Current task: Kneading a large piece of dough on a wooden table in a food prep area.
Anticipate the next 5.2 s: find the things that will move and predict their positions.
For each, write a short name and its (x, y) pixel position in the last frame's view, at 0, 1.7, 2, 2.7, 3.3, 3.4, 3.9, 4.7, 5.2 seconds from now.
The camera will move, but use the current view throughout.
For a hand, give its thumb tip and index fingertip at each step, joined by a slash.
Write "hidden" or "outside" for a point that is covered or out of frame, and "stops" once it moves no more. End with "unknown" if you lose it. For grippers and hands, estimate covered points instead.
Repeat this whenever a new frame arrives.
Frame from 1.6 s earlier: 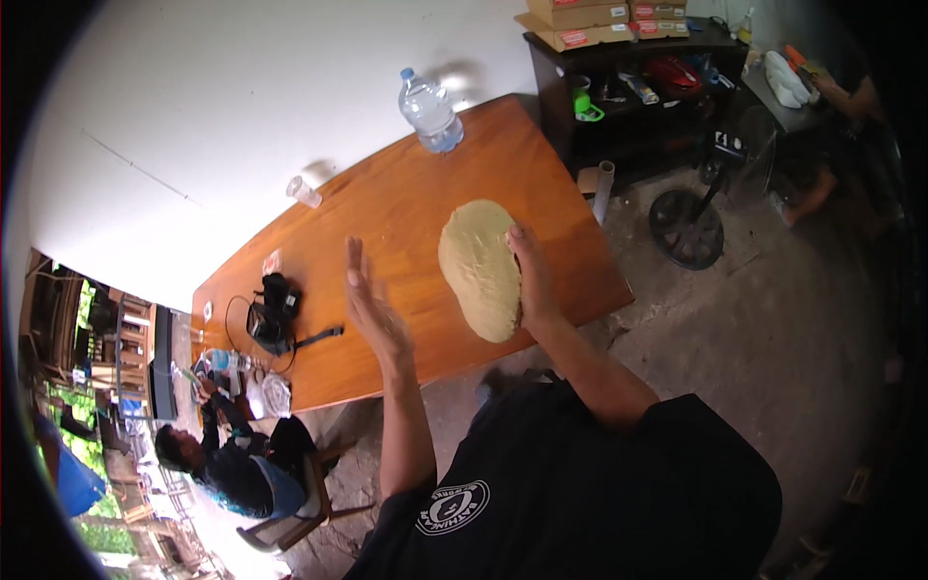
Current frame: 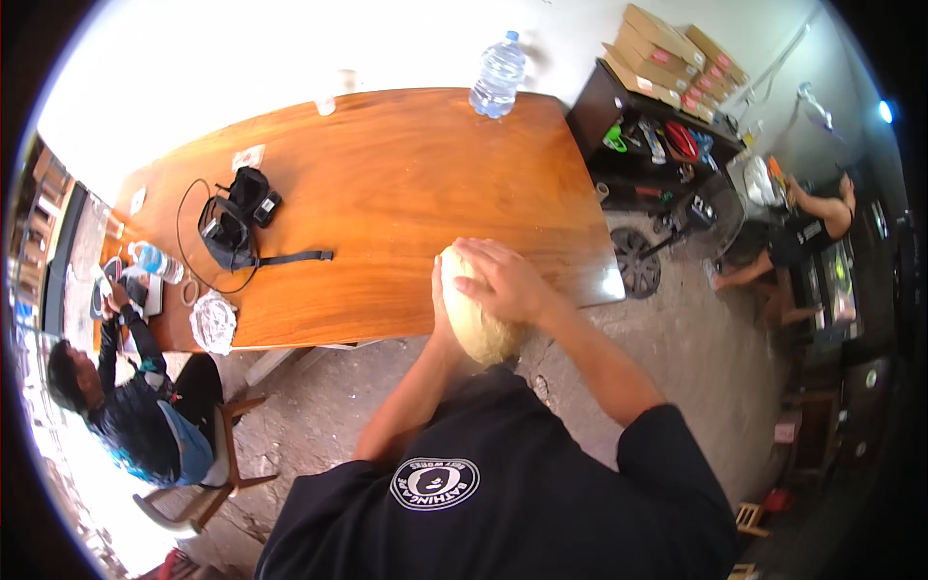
large pale dough ball: (478, 307) hidden (531, 195) (491, 259) (471, 260) (480, 258) (480, 256) (474, 249) (479, 259)
left hand: (429, 261)/(476, 247) (342, 359)/(351, 360) (355, 377)/(361, 374) (472, 239)/(462, 225) (464, 235)/(459, 232) (438, 219)/(449, 228) (424, 257)/(426, 264) (472, 220)/(466, 203) (482, 288)/(474, 262)

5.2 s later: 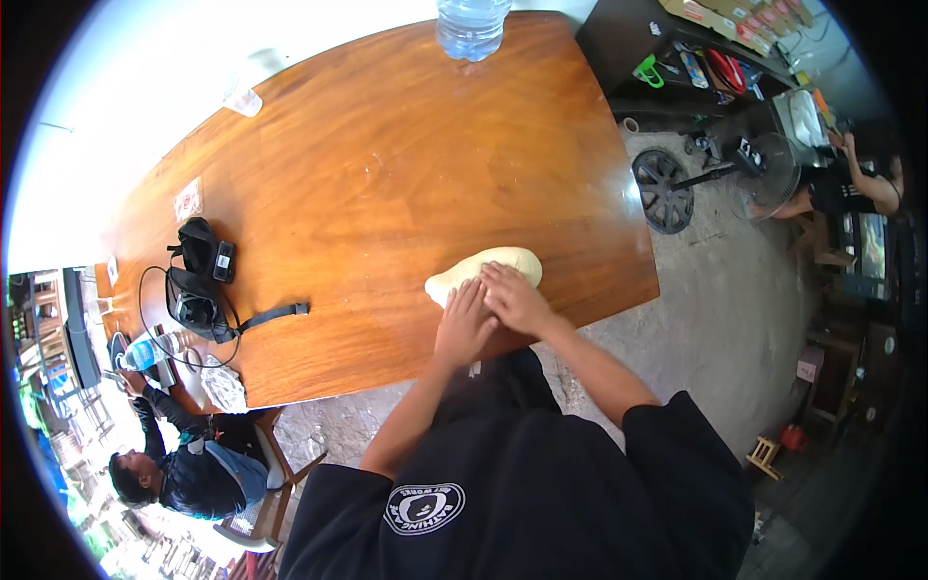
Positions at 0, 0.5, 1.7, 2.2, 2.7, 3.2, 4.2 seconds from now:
large pale dough ball: (484, 275) (455, 281) (460, 254) (447, 248) (451, 266) (486, 262) (466, 258)
left hand: (490, 319)/(479, 284) (399, 323)/(401, 316) (432, 222)/(432, 210) (360, 346)/(378, 326) (384, 301)/(389, 291) (532, 256)/(511, 224) (400, 358)/(418, 343)
right hand: (494, 290)/(489, 273) (449, 260)/(480, 241) (457, 228)/(456, 212) (424, 261)/(459, 221) (437, 249)/(438, 217) (620, 252)/(606, 251) (453, 258)/(447, 233)

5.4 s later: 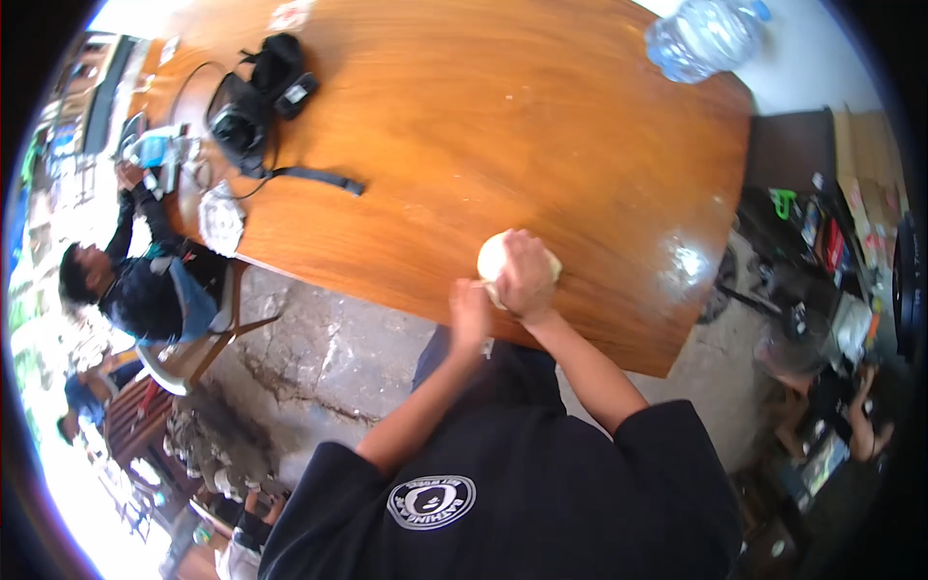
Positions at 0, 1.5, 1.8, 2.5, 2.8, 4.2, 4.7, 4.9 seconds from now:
large pale dough ball: (515, 267) (509, 263) (511, 274) (504, 264) (471, 287) (471, 368) (455, 385) (468, 358)
left hand: (480, 286)/(475, 276) (501, 258)/(487, 226) (448, 240)/(451, 223) (468, 251)/(475, 234) (423, 264)/(458, 254) (474, 312)/(521, 294) (469, 306)/(505, 293) (461, 323)/(504, 303)
right hand: (505, 262)/(510, 234) (553, 251)/(556, 233) (606, 271)/(601, 256) (513, 272)/(521, 250) (524, 271)/(526, 251) (764, 407)/(762, 313) (513, 418)/(528, 364) (592, 366)/(580, 309)

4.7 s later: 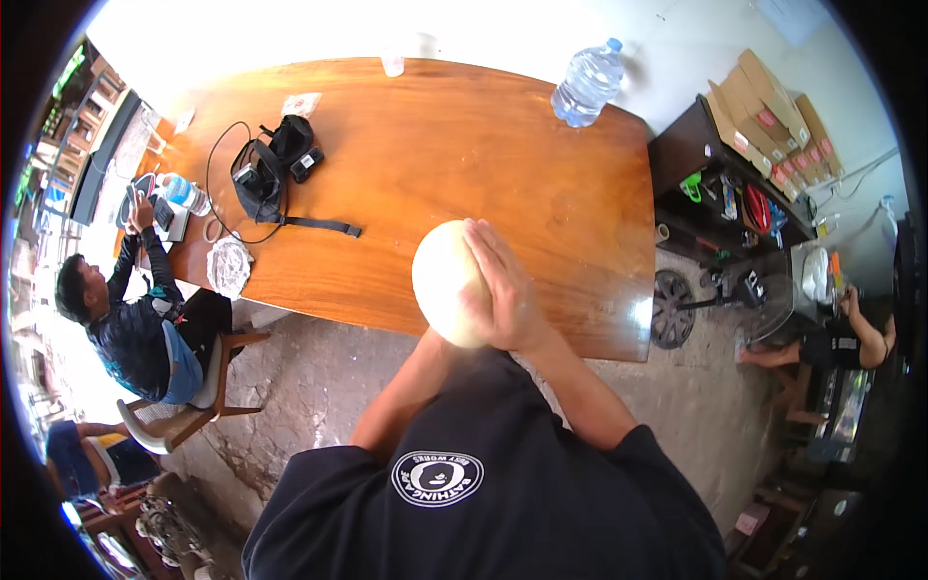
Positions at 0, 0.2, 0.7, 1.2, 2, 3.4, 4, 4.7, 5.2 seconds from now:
large pale dough ball: (457, 283) (461, 294) (537, 308) (523, 284) (455, 310) (773, 265) hidden hidden (534, 274)
left hand: (454, 263)/(479, 247) (450, 279)/(479, 259) (536, 265)/(509, 227) (438, 256)/(480, 247) (416, 275)/(449, 269) (364, 247)/(391, 242) (391, 285)/(408, 286) (409, 292)/(422, 294) (397, 318)/(403, 321)
right hand: (506, 283)/(504, 244) (551, 249)/(528, 220) (540, 283)/(506, 269) (565, 276)/(549, 243) (494, 282)/(490, 230) (776, 302)/(775, 246) (332, 216)/(284, 155) (586, 288)/(619, 240) (550, 301)/(566, 281)

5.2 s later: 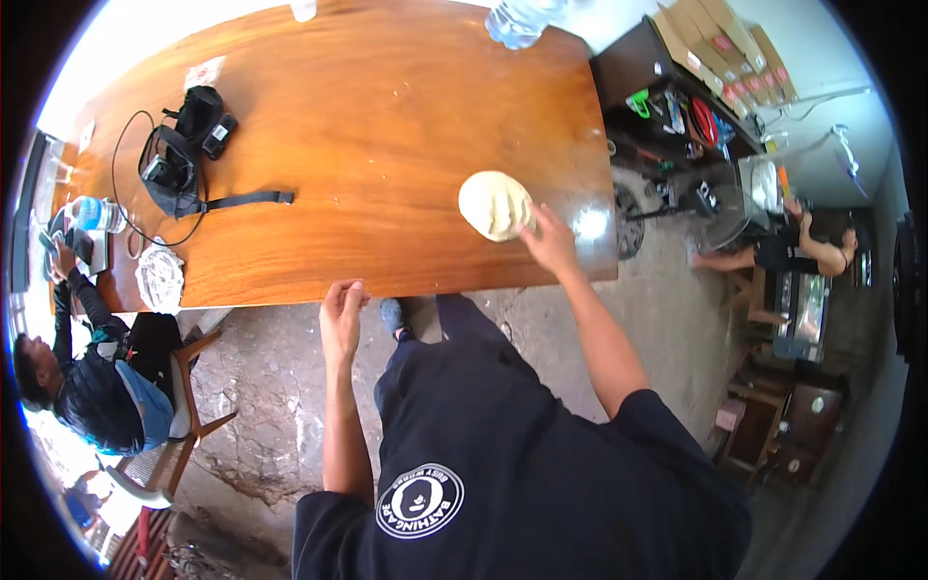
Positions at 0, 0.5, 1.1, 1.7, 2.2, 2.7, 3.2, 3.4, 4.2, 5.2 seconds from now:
large pale dough ball: (494, 204) (494, 204) (494, 204) (492, 203) (486, 203) (476, 192) (499, 216) (494, 203) (493, 181) (476, 213)
left hand: (354, 281)/(361, 282) (691, 322)/(682, 318) (755, 364)/(758, 359) (482, 179)/(468, 155) (466, 170)/(447, 155) (413, 175)/(418, 175) (507, 210)/(498, 182) (494, 182)/(482, 157) (487, 169)/(478, 170) (494, 228)/(478, 199)
right hand: (513, 228)/(524, 204) (518, 232)/(516, 244) (542, 253)/(537, 253) (460, 192)/(462, 159) (468, 174)/(460, 147) (456, 195)/(471, 178) (483, 206)/(485, 183) (478, 185)/(480, 162) (519, 163)/(511, 157) (475, 233)/(476, 206)

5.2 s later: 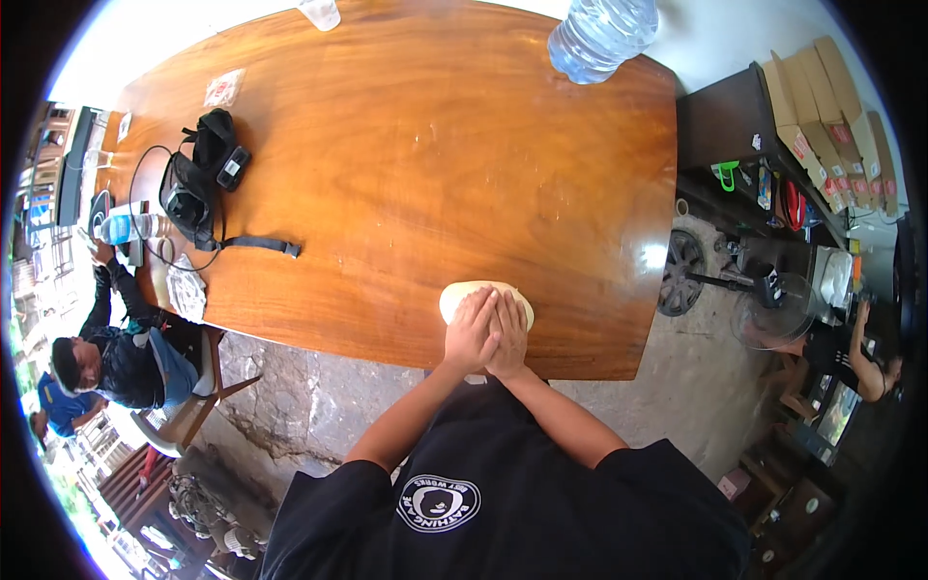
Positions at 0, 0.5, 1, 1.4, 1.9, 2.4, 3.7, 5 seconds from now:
large pale dough ball: (486, 307) (473, 263) (514, 248) (507, 263) (475, 287) (487, 297) (480, 288) (487, 259)
left hand: (500, 329)/(494, 290) (488, 202)/(474, 188) (512, 239)/(490, 223) (506, 248)/(484, 249) (449, 255)/(439, 246) (449, 197)/(449, 197) (449, 260)/(444, 263) (488, 221)/(485, 206)
right hand: (482, 325)/(492, 294) (489, 209)/(496, 179) (535, 241)/(527, 230) (533, 231)/(520, 219) (505, 252)/(506, 236) (535, 203)/(532, 194) (462, 312)/(490, 283) (503, 207)/(505, 188)

